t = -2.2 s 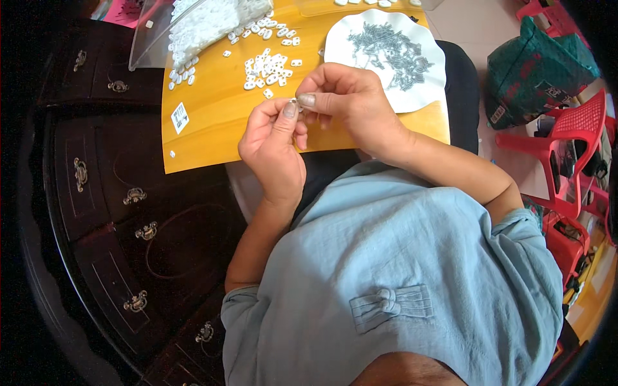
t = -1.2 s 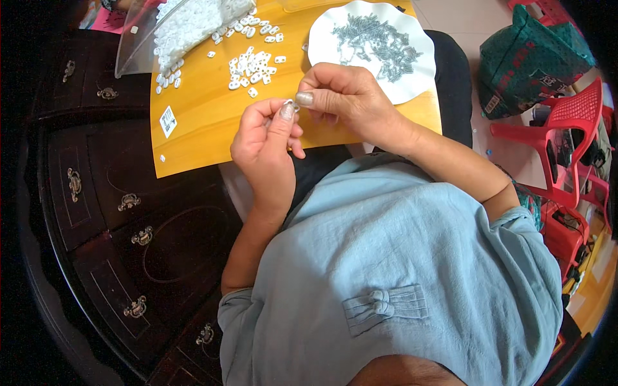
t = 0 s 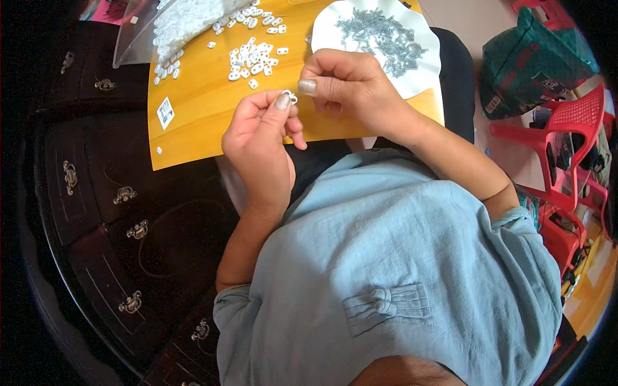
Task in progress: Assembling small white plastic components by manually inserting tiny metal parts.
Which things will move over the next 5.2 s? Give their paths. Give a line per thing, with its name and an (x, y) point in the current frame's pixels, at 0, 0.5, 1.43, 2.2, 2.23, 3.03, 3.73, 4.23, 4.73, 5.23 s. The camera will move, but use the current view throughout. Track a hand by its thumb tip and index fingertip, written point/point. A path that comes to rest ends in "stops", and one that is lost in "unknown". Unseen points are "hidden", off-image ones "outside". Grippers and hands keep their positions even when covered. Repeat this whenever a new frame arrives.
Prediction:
small white two-hole plastic insert: (291, 96) (295, 98) (297, 105) (297, 100) (297, 100) (294, 103) (293, 106) (245, 105) (243, 103) (225, 68)
tiny metal spring: hidden hidden hidden (299, 94) (299, 94) (297, 97) (296, 101) (247, 99) (246, 95) (240, 79)
left hand: (281, 98)/(286, 96) (288, 99)/(292, 97) (288, 104)/(292, 102) (286, 102)/(294, 104) (287, 102)/(295, 105) (285, 103)/(292, 107) (284, 108)/(291, 109) (243, 108)/(248, 109) (237, 105)/(244, 106) (211, 76)/(219, 69)
right hand: (303, 87)/(310, 94) (304, 91)/(309, 99) (297, 91)/(306, 93) (307, 91)/(308, 89) (308, 92)/(308, 90) (310, 85)/(307, 77) (300, 100)/(306, 93) (265, 69)/(266, 63) (268, 63)/(266, 56) (253, 100)/(240, 95)

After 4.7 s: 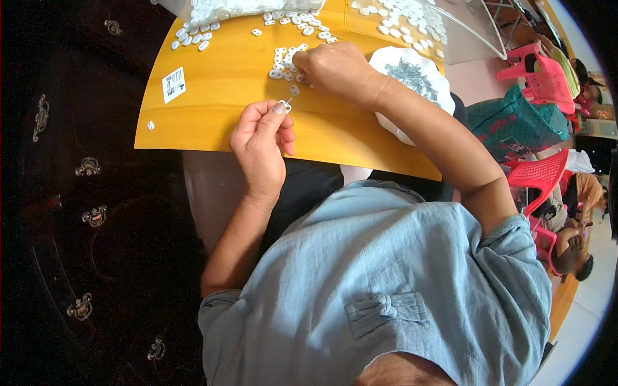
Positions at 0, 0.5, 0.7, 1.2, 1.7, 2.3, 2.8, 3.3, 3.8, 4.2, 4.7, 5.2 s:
small white two-hole plastic insert: (285, 106) (278, 62) (295, 44) (313, 56) (331, 66) (358, 105) (364, 110) (362, 113) (362, 115) (362, 115) (366, 114) (368, 115)
tiny metal spring: (291, 99) (300, 81) (305, 71) (318, 48) (336, 59) (357, 87) (369, 106) (367, 109) (368, 113) (368, 112) hidden hidden
white oval plastic shell: hidden (284, 106) (294, 102) (312, 110) (323, 122) (381, 97) (380, 101) (378, 104) (378, 106) (377, 107) stops
left hand: (278, 106)/(283, 110) (261, 64)/(270, 61) (285, 47)/(297, 45) (304, 54)/(311, 47) (324, 65)/(329, 56) (350, 105)/(353, 102) (360, 111)/(358, 111) (356, 113)/(355, 115) (357, 116)/(356, 116) (357, 116)/(355, 116) (361, 115)/(359, 115) (363, 116)/(360, 111)
right hand: (308, 75)/(308, 68) (302, 107)/(296, 97) (303, 106)/(299, 98) (319, 119)/(311, 102) (328, 129)/(323, 119) (390, 98)/(383, 99) (391, 101)/(383, 102) (388, 104)/(380, 105) (388, 103)/(380, 110) (387, 106)/(379, 108) stops

